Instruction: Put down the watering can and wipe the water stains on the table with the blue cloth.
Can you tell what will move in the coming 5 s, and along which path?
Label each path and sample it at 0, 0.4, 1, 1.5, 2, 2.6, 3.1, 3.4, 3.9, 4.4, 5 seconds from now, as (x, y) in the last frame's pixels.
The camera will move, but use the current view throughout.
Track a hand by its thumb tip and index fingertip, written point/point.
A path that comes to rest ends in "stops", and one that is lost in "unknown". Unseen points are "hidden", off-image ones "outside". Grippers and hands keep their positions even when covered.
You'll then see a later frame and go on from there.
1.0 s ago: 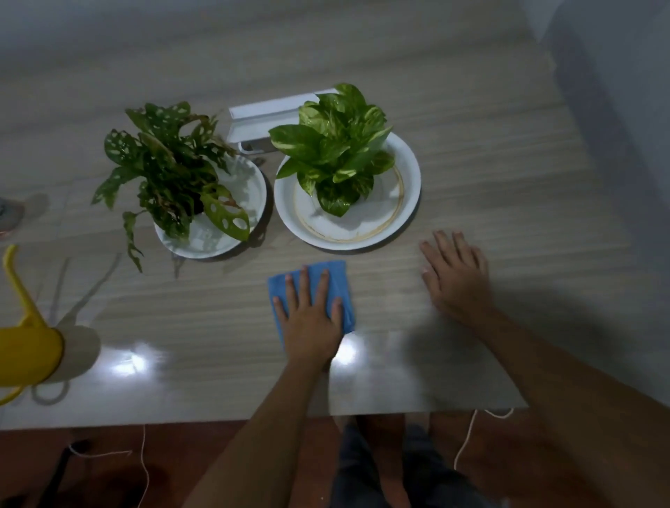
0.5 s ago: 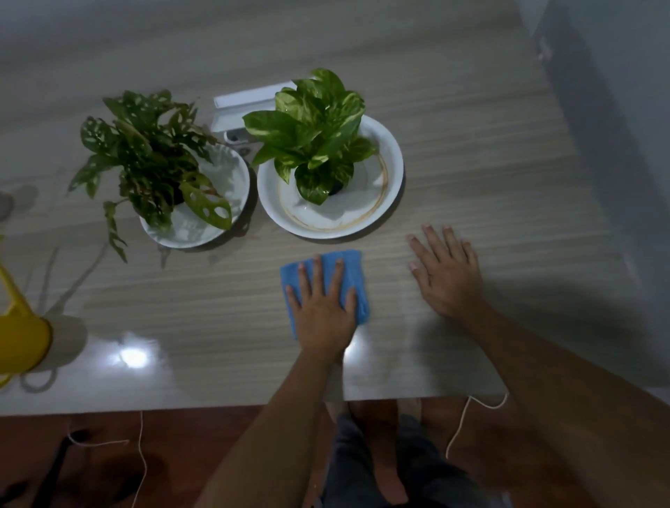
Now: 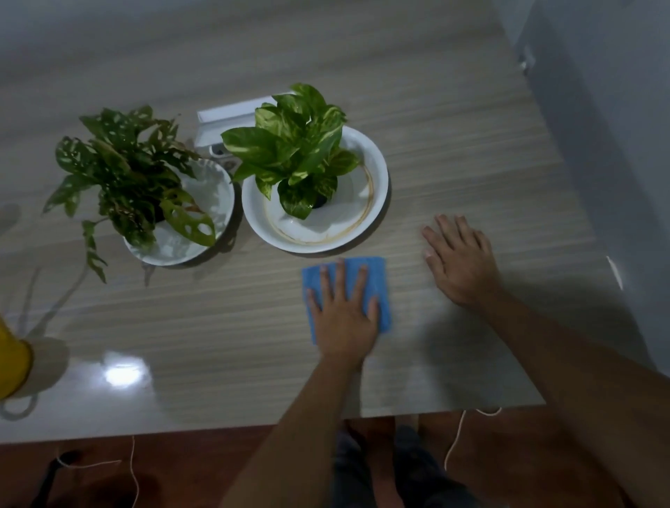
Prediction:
blue cloth: (347, 299) (376, 298) (394, 302) (436, 287) (427, 300) (304, 317) (264, 333) (296, 295) (271, 299) (302, 332) (309, 334)
left hand: (370, 297)/(356, 267) (403, 297)/(387, 267) (418, 303)/(404, 272) (465, 289)/(453, 256) (453, 304)/(443, 269) (329, 316)/(312, 287) (288, 328)/(270, 301) (315, 294)/(305, 265) (294, 300)/(283, 271) (328, 332)/(315, 297) (280, 335)/(270, 332)
right hand: (430, 253)/(430, 230) (438, 250)/(437, 226) (454, 237)/(452, 218) (478, 201)/(476, 182) (478, 202)/(476, 182) (402, 250)/(404, 223) (377, 278)/(380, 251) (377, 278)/(380, 251) (376, 277)/(379, 250) (376, 277)/(382, 251) (322, 329)/(341, 323)

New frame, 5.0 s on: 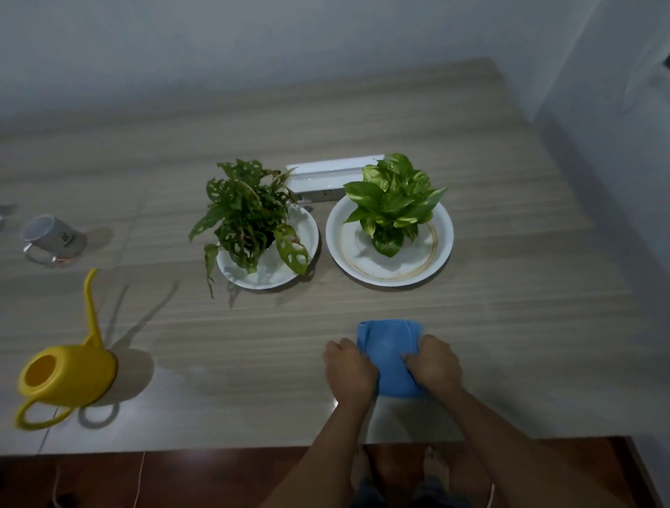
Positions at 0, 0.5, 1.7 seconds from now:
blue cloth: (390, 358) (332, 355) (159, 375)
left hand: (364, 357)/(354, 355) (295, 352)/(292, 352) (162, 376)/(159, 350)
right hand: (404, 354)/(418, 350) (350, 354)/(357, 347) (167, 380)/(181, 336)

